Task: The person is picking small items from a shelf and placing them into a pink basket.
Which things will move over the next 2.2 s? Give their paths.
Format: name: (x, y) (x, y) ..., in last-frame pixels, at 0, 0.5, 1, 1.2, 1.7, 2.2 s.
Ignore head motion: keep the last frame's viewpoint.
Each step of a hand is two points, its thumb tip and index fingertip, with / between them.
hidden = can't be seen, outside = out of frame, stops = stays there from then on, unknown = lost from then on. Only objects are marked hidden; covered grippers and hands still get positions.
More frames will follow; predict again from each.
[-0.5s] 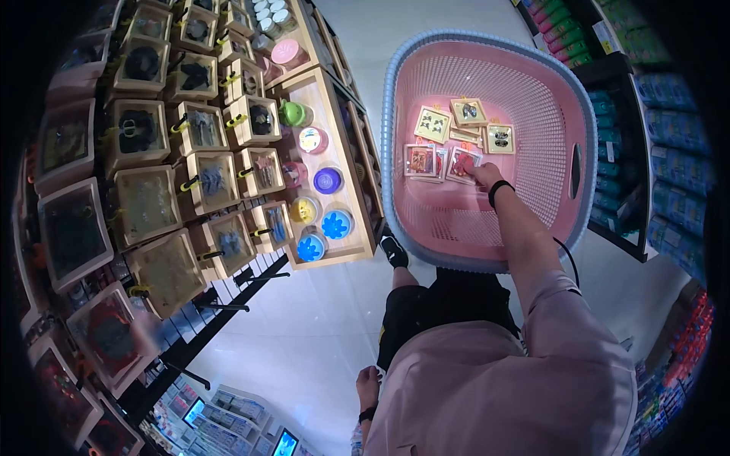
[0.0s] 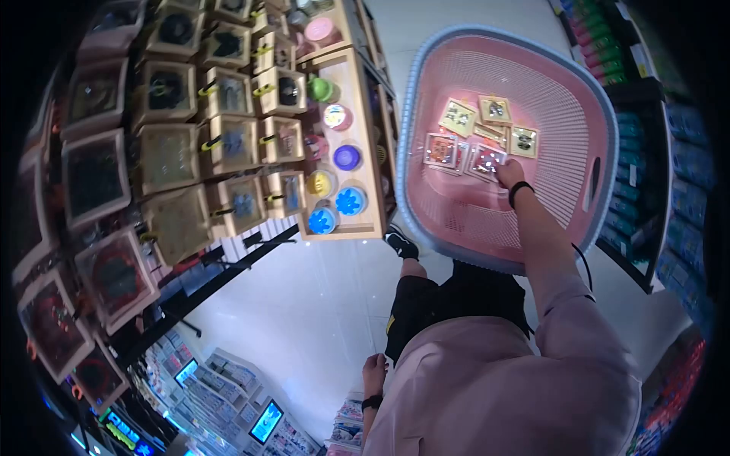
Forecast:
pink window box with red item and orange hook: (487, 163) (502, 152) (352, 382) (356, 408) (427, 414) (450, 398)
left hand: (382, 354)/(383, 354) (355, 332)/(346, 321) (353, 389)/(357, 335) (306, 391)/(377, 370) (368, 400)/(446, 383) (468, 401)/(442, 353)
right hand: (497, 165)/(500, 168) (518, 161)/(520, 165) (357, 412)/(359, 411) (362, 436)/(360, 436) (445, 433)/(440, 435) (470, 425)/(467, 415)

